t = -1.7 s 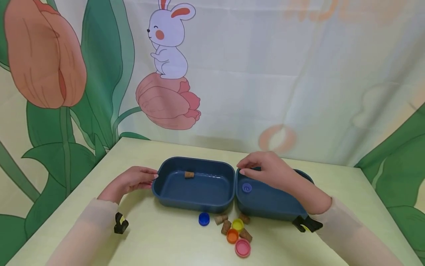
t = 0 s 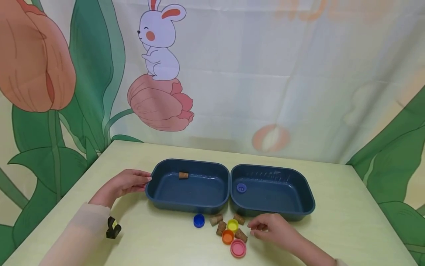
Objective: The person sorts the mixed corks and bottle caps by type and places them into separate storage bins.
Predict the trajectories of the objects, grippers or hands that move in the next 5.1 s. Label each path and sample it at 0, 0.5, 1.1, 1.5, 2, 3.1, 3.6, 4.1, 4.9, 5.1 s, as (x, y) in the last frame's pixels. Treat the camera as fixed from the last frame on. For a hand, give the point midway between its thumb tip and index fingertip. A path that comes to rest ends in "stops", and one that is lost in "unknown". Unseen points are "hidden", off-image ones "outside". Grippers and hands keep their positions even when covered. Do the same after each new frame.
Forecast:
brown cork stopper: (241, 236) (241, 236) (241, 235) (241, 236) (242, 236) (252, 206) (252, 190) (249, 180) (237, 161) (233, 157)
right hand: (240, 221) (239, 225) (236, 226) (235, 228) (237, 226) (246, 202) (245, 186) (243, 176) (233, 159) (230, 156)

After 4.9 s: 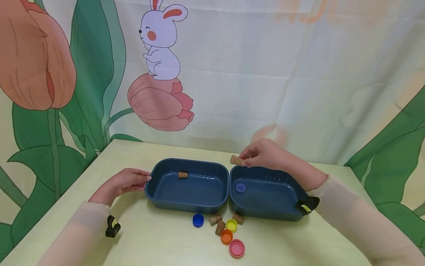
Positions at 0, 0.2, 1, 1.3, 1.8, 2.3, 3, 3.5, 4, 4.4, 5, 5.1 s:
brown cork stopper: (237, 161) (233, 157) (214, 149) (209, 148) (197, 149) (190, 154) (182, 164) (181, 171) (180, 177) (179, 181) (180, 186) (180, 186)
right hand: (233, 159) (229, 156) (213, 147) (208, 146) (198, 147) (191, 151) (183, 159) (182, 165) (181, 171) (180, 174) (180, 177) (181, 177)

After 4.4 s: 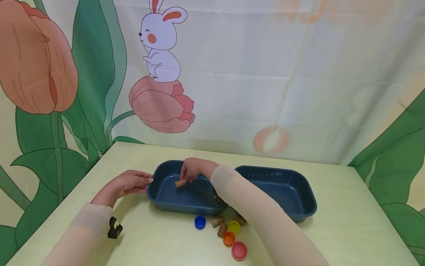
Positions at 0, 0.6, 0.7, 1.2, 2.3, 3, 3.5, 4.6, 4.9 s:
right hand: (182, 175) (182, 179) (182, 179) (184, 180) (185, 176) (188, 165) (203, 157) (236, 170) (242, 177)

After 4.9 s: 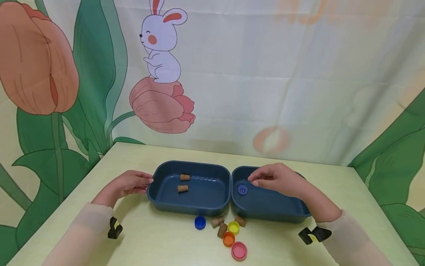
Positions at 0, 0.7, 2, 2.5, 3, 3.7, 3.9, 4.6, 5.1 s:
pink bottle cap: (239, 250) (239, 250) (239, 250) (239, 250) (239, 252) (246, 248) (252, 242) (273, 210) (276, 178)
right hand: (242, 177) (244, 206) (235, 236) (234, 239) (233, 240) (241, 236) (245, 231) (263, 203) (267, 175)

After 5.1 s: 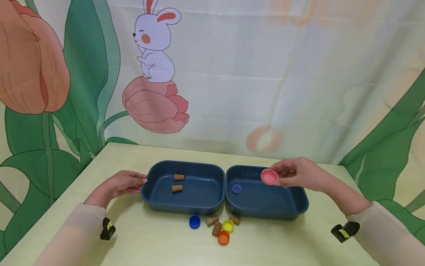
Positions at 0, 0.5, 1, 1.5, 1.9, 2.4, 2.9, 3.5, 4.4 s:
pink bottle cap: (270, 177) (269, 164) (262, 163) (256, 166) (254, 169) (250, 174) (249, 180) (249, 184) (248, 188)
right hand: (261, 174) (260, 162) (253, 160) (249, 162) (247, 165) (244, 168) (242, 174) (242, 178) (242, 182)

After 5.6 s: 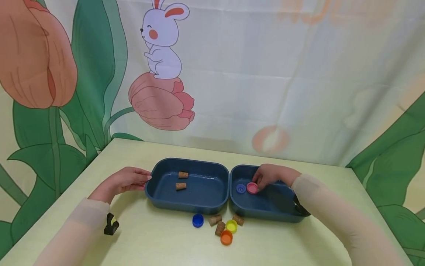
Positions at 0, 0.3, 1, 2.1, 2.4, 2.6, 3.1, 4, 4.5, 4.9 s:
right hand: (246, 180) (248, 170) (258, 170) (241, 209) (237, 214) (236, 214) (234, 215) (227, 216) stops

